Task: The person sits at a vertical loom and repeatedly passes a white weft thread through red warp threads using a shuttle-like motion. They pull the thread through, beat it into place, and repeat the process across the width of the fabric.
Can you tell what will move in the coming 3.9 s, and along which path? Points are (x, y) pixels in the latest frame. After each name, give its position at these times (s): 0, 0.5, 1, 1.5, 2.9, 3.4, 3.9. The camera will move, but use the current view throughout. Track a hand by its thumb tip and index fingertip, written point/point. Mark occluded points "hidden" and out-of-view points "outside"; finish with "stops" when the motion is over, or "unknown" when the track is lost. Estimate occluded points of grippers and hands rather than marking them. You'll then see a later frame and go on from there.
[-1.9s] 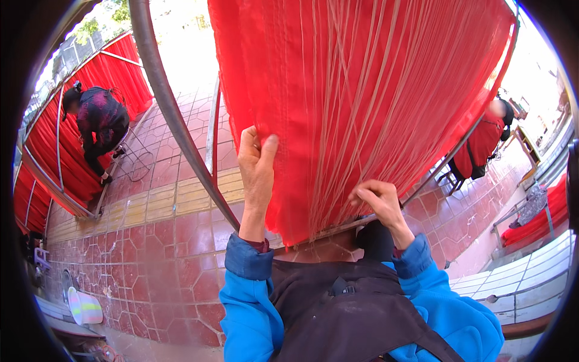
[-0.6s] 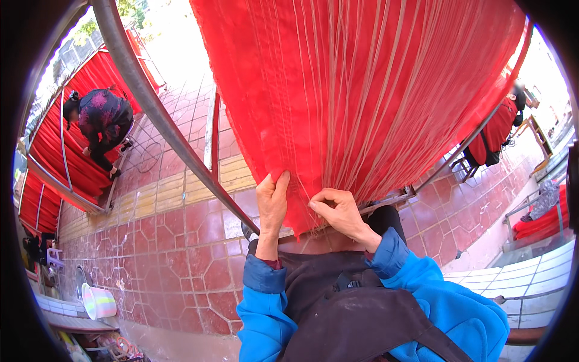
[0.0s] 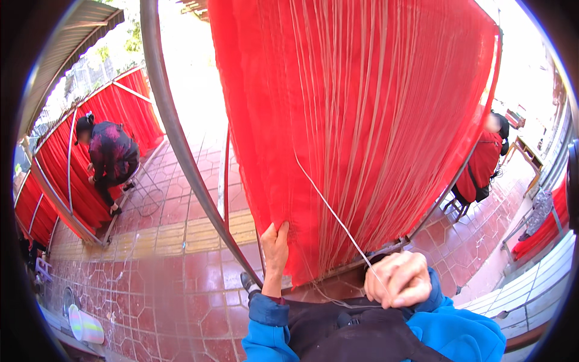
red fabric sheet: (348, 122) (349, 107) (355, 107) (357, 106) (337, 193) stops
white thread: (338, 221) (407, 153) (461, 91) (506, 20) hidden hidden hidden
left hand: (285, 222)/(288, 220) (282, 219)/(283, 222) (286, 216)/(286, 221) (286, 215)/(286, 219) (292, 233)/(295, 232) (293, 238)/(294, 230) (295, 239)/(296, 233)
right hand: (394, 304)/(391, 303) outside unknown

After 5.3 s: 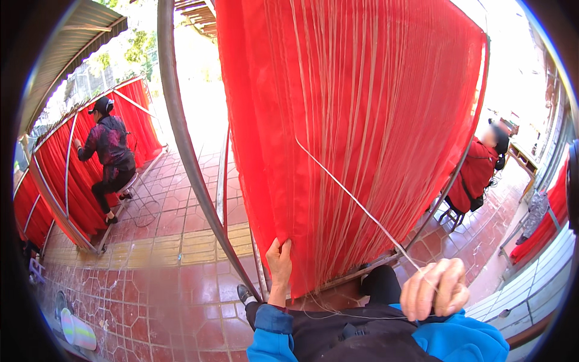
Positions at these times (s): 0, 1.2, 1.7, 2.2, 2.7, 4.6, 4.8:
red fabric sheet: (344, 131) (353, 117) (344, 165) (337, 198) (335, 191) (354, 116) (357, 125)
white thread: (360, 206) (457, 89) hidden hidden hidden hidden hidden
white thread: hidden hidden hidden hidden (304, 259) (474, 87) (346, 236)
left hand: (288, 240)/(290, 239) (292, 233)/(292, 236) (289, 241)/(287, 250) (291, 250)/(293, 251) (294, 251)/(294, 254) (296, 234)/(293, 242) (296, 235)/(293, 242)

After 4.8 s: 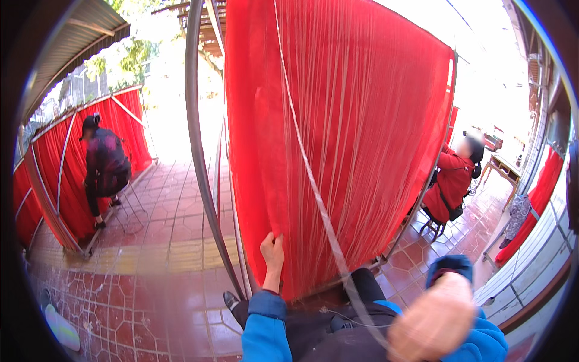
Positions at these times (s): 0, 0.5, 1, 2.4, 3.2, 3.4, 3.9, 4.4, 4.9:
red fabric sheet: (333, 136) (322, 179) (314, 191) (325, 160) (323, 156) (323, 156) (322, 155) (326, 162) (328, 159)
white thread: (318, 199) (287, 224) hidden hidden hidden hidden hidden hidden hidden
white thread: hidden hidden (284, 239) (314, 229) (288, 232) (289, 223) hidden hidden hidden
left hand: (280, 234)/(278, 241) (278, 239)/(277, 247) (283, 245)/(280, 252) (280, 239)/(282, 240) (290, 270)/(285, 268) (284, 248)/(268, 234) (274, 210)/(272, 205) (278, 215)/(278, 214) (283, 217)/(283, 216)
right hand: (427, 349)/(424, 351) (299, 290)/(298, 291) (290, 256)/(288, 255) (343, 258)/(343, 262) (311, 240)/(293, 258) (305, 242)/(294, 248) (307, 235)/(298, 237) (299, 222)/(298, 218) (295, 218)/(292, 219)

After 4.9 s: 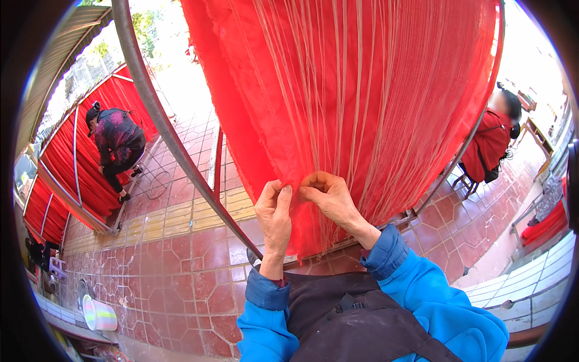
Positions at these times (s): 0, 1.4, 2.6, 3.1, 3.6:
red fabric sheet: (344, 109) (348, 77) (342, 147) (334, 156) (330, 150)
white thread: (297, 184) hidden (325, 198) hidden hidden
left hand: (287, 187)/(287, 186) (278, 167)/(282, 171) (290, 195)/(289, 192) (283, 204)/(288, 203) (287, 213)/(286, 218)

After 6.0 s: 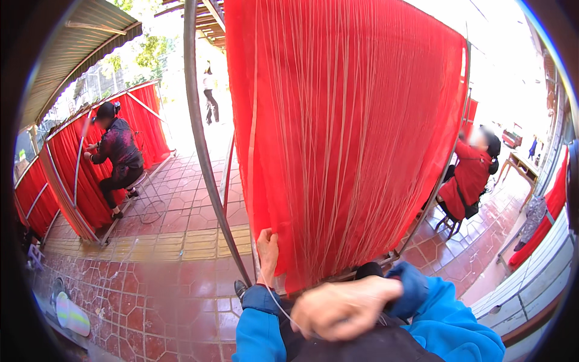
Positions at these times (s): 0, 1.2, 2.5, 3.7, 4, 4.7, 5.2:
red fabric sheet: (339, 131) (305, 199) (312, 192) (326, 171) (326, 171) (318, 152) (314, 156)
bunch of white threads: hidden (299, 216) (299, 216) (307, 195) (302, 192) (293, 194) (303, 185)
left hand: (273, 233)/(273, 231) (269, 285)/(262, 282) (280, 254)/(283, 254) (291, 298)/(287, 294) (298, 240)/(289, 230) (298, 258)/(301, 254) (287, 249)/(281, 238)
right hand: (332, 334)/(337, 331) (328, 292)/(327, 292) (322, 292)/(321, 293) (325, 230)/(321, 224) (320, 232)/(319, 222) (305, 280)/(298, 275) (310, 251)/(311, 240)

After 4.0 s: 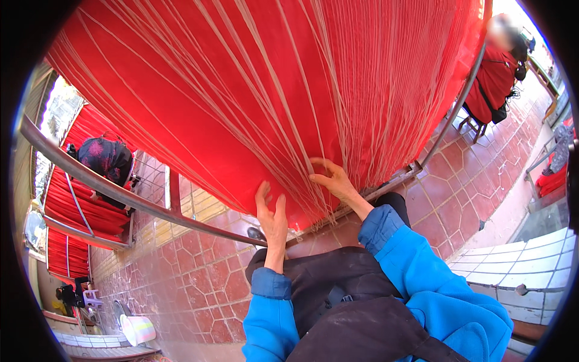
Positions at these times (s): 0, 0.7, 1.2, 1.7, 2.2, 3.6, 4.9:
red fabric sheet: (280, 100) (265, 76) (271, 79) (282, 51) (277, 47) (275, 29) (275, 29)
bunch of white threads: (276, 127) (260, 138) (273, 118) (271, 98) (271, 98) (252, 63) (280, 63)
left hand: (282, 198)/(268, 186) (286, 224)/(289, 218) (270, 216)/(260, 204) (322, 231)/(319, 222) (330, 234)/(329, 226) (310, 139)/(315, 133) (310, 135)/(308, 130)
right hand: (310, 177)/(308, 162) (306, 239)/(298, 231) (306, 199)/(307, 180) (343, 162)/(346, 146) (340, 107)/(347, 104) (321, 63)/(319, 54) (320, 98)/(315, 99)

